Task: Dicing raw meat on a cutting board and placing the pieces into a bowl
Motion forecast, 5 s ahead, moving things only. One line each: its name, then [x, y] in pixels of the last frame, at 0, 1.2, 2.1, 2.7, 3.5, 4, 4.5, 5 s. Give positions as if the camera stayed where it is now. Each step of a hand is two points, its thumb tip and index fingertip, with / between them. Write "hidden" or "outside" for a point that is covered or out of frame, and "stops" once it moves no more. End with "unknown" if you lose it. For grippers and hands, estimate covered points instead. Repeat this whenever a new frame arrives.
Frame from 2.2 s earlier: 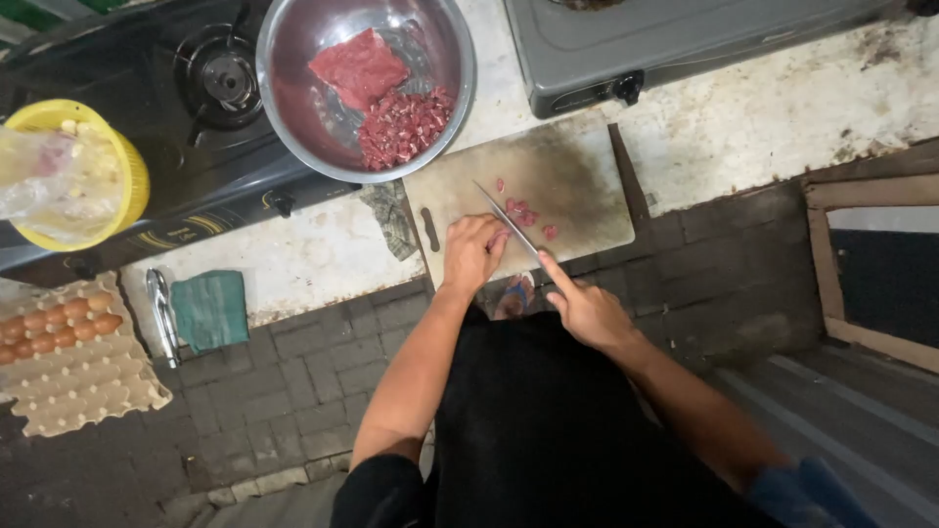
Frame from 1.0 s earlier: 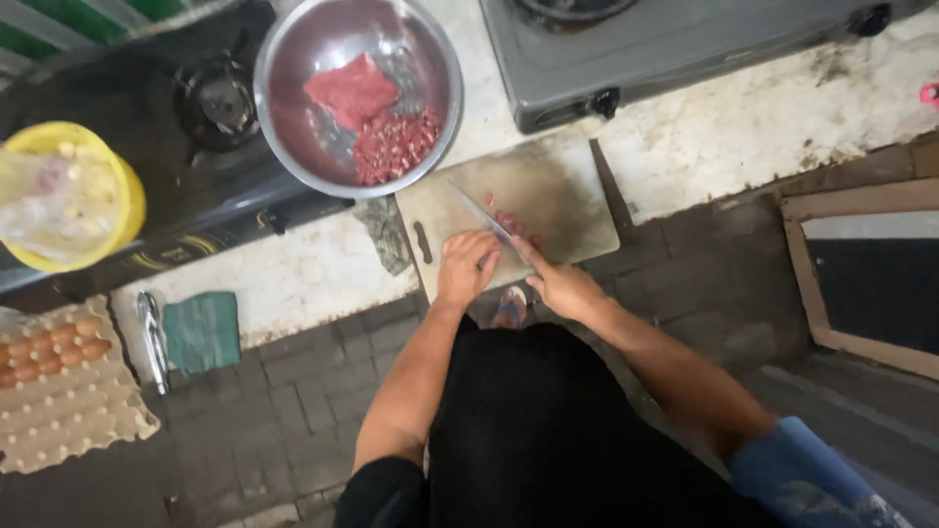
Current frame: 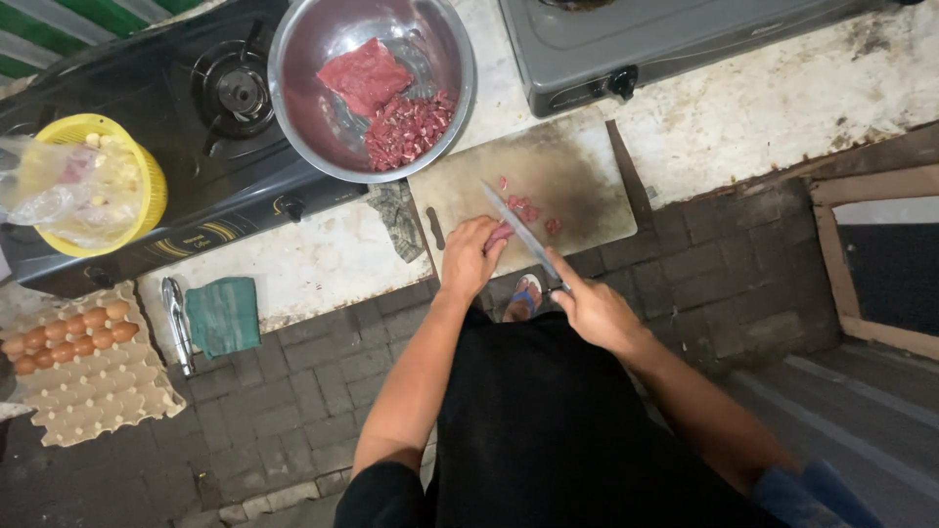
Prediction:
kitchen knife: [531, 242] [496, 216] [527, 231] [523, 237] [500, 215] [516, 228] [522, 251] [506, 235]
right hand: [557, 298]/[548, 254] [529, 270]/[511, 232] [551, 284]/[547, 242] [561, 289]/[544, 251] [537, 266]/[516, 223] [542, 272]/[528, 231] [560, 303]/[544, 263] [537, 291]/[520, 243]

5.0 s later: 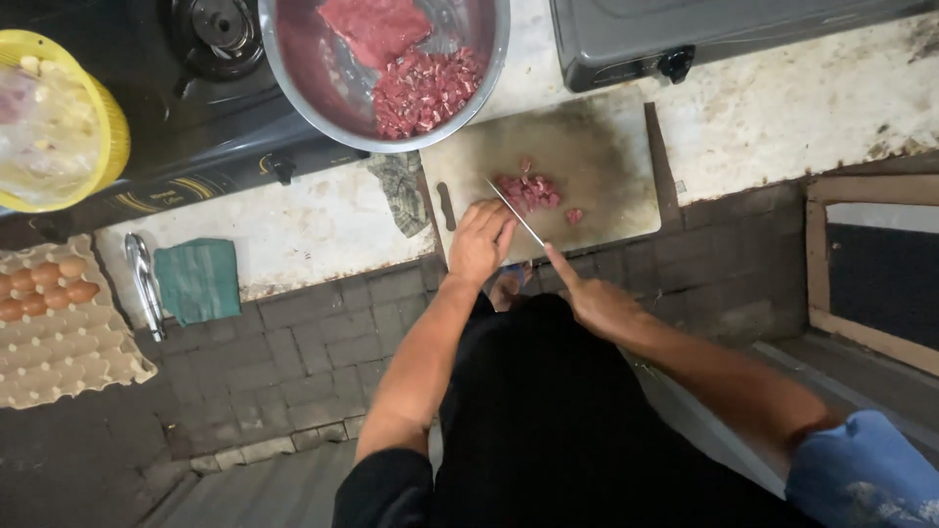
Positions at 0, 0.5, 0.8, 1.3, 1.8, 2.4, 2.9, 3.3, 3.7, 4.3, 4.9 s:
kitchen knife: [531, 232] [510, 202] [536, 221] [546, 254] [558, 241] [545, 246] [540, 247] [522, 232] [515, 217] [605, 228] [566, 226]
left hand: [516, 220]/[515, 212] [519, 229]/[521, 221] [518, 231]/[517, 221] [514, 231]/[515, 221] [501, 219]/[507, 201] [505, 231]/[503, 221] [509, 231]/[508, 224] [509, 221]/[509, 218] [511, 228]/[506, 226] [503, 209]/[509, 198] [523, 226]/[533, 170]
right hand: [560, 296]/[546, 242] [537, 262]/[526, 218] [560, 274]/[550, 228] [568, 306]/[562, 258] [573, 305]/[576, 252] [576, 300]/[564, 258] [574, 306]/[561, 257] [553, 287]/[538, 239] [543, 267]/[531, 224] [620, 288]/[626, 247] [569, 274]/[579, 239]

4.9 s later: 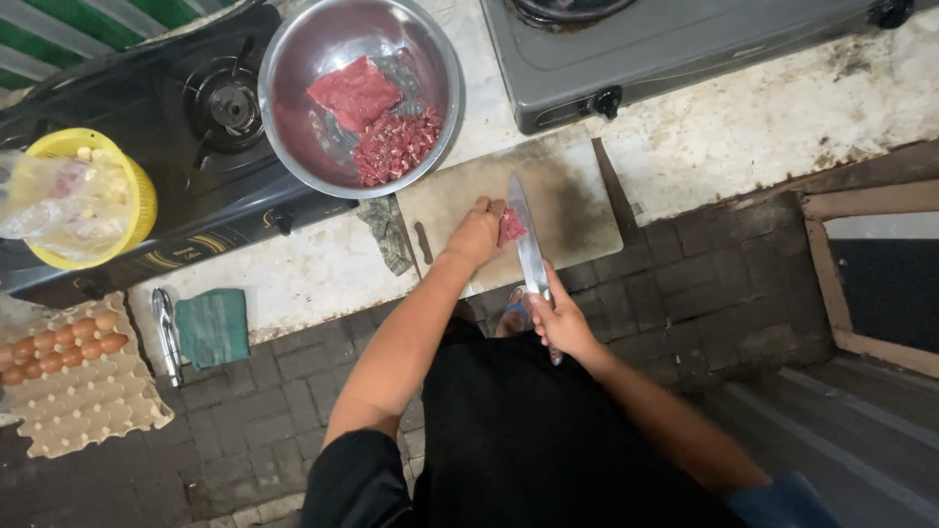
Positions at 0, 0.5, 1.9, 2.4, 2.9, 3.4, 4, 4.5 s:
kitchen knife: [530, 252] [517, 252] [455, 181] [443, 205] [514, 240] [506, 220] [526, 220] [527, 225]
small batch of diced red meat: [511, 226] [502, 228] [434, 165] [400, 125] hidden hidden hidden hidden
slab of raw red meat: [354, 92] [354, 92] [354, 92] [354, 92] [354, 92] [324, 89] [367, 96] [338, 72]
left hand: [497, 257]/[501, 206] [509, 254]/[498, 213] [457, 188]/[429, 142] [413, 141]/[395, 109] [398, 121]/[416, 117] [354, 94]/[385, 73] [351, 104]/[342, 77] [325, 89]/[312, 63]
right hand: [535, 296]/[544, 264] [525, 292]/[530, 259] [476, 233]/[473, 183] [464, 256]/[467, 222] [539, 286]/[535, 247] [533, 271]/[531, 232] [543, 270]/[549, 229] [551, 278]/[552, 242]

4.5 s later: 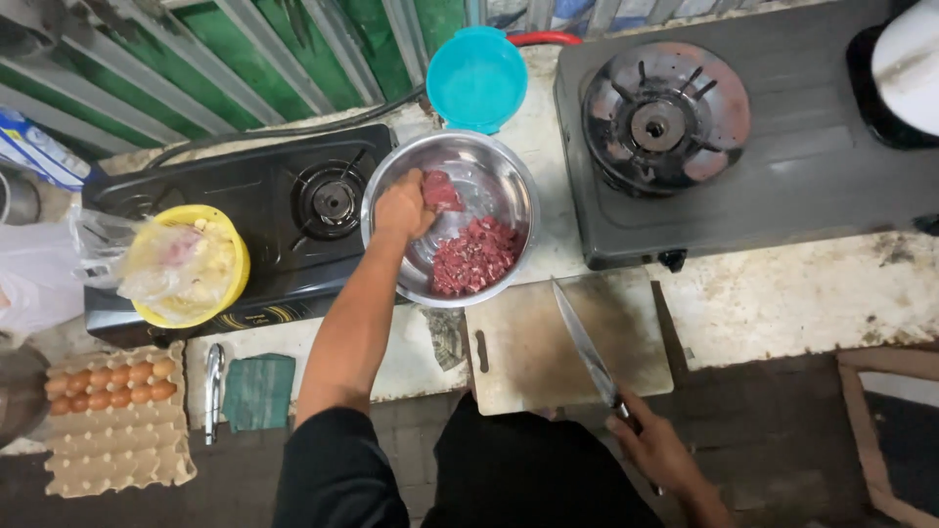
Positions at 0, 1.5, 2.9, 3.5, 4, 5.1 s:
kitchen knife: [593, 361] [620, 389] [587, 383] [576, 374] [570, 386] [567, 383]
slab of raw red meat: [436, 192] [554, 350] [552, 355] [541, 355] stops
left hand: [428, 212]/[421, 190] [570, 370]/[557, 334] [550, 380]/[570, 367] [534, 370]/[542, 367] [528, 378]/[537, 370] [530, 357]/[521, 356]
right hand: [613, 420]/[614, 381] [638, 449]/[637, 409] [597, 433]/[606, 397] [594, 429]/[594, 392] [586, 443]/[589, 406] [573, 442]/[583, 403]

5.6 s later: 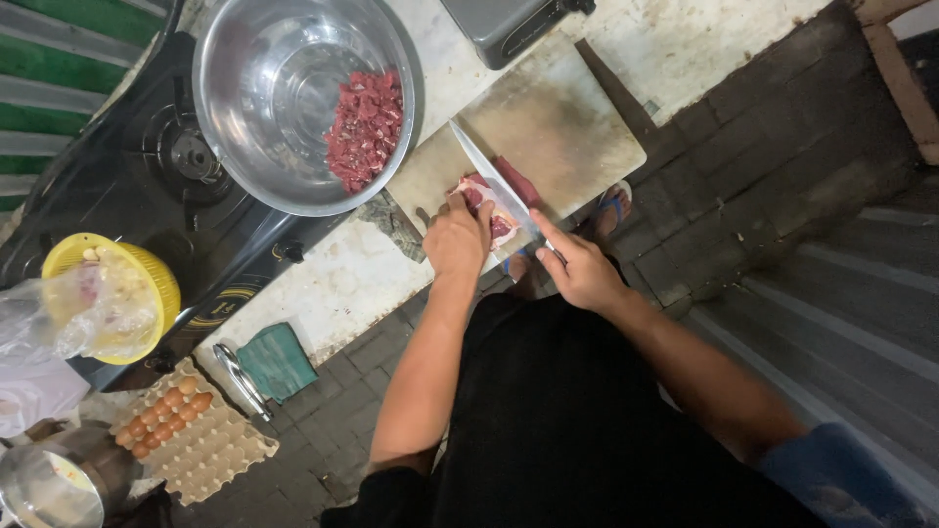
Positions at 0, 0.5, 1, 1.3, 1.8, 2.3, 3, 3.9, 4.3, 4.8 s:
kitchen knife: [509, 201] [495, 201] [502, 209] [530, 241] [503, 201] [505, 218] [570, 225] [485, 221] [560, 283] [499, 229]
left hand: [491, 207]/[461, 207] [475, 208]/[465, 209] [470, 209]/[466, 212] [457, 209]/[458, 216] [453, 214]/[459, 223] [446, 217]/[454, 225] [500, 215]/[447, 226] [470, 242]/[467, 235] [468, 255]/[462, 238] [451, 215]/[447, 213]
right hand: [543, 252]/[534, 215] [532, 252]/[519, 219] [544, 263]/[529, 230] [580, 288]/[563, 254] [555, 244]/[535, 211] [556, 253]/[529, 221] [620, 281]/[610, 244] [525, 271]/[510, 235] [617, 333]/[597, 298] [531, 281]/[524, 240]

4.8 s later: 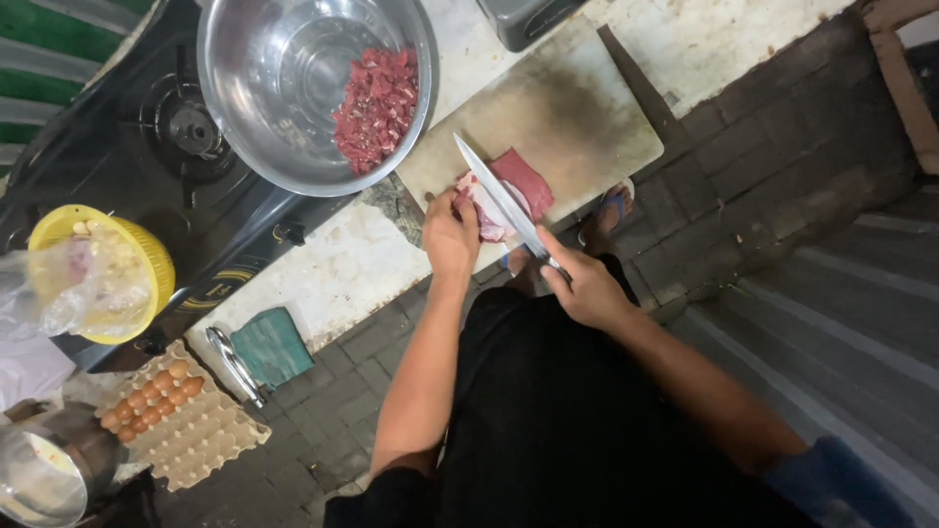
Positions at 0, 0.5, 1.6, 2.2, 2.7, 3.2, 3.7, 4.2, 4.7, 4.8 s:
kitchen knife: [514, 213] [497, 220] [479, 216] [585, 245] [600, 210] [575, 208] [561, 199] [559, 194] [558, 193] [534, 167]
slab of raw red meat: [503, 195] [498, 197] [491, 201] [486, 203] [508, 188] [509, 186] [507, 181] [505, 177] stops
left hand: [462, 198]/[457, 196] [451, 203]/[452, 204] [458, 221]/[450, 222] [439, 223]/[421, 216] [551, 193]/[528, 146] [540, 205]/[536, 187] [545, 195]/[540, 181] [543, 192]/[540, 180] stops
right hand: [545, 268]/[539, 225] [537, 274]/[520, 240] [525, 265]/[502, 229] [634, 309]/[624, 266] [622, 279]/[627, 236] [604, 277]/[603, 238] [597, 250]/[577, 218] [595, 251]/[578, 218] [595, 251]/[573, 217] [572, 226]/[549, 192]

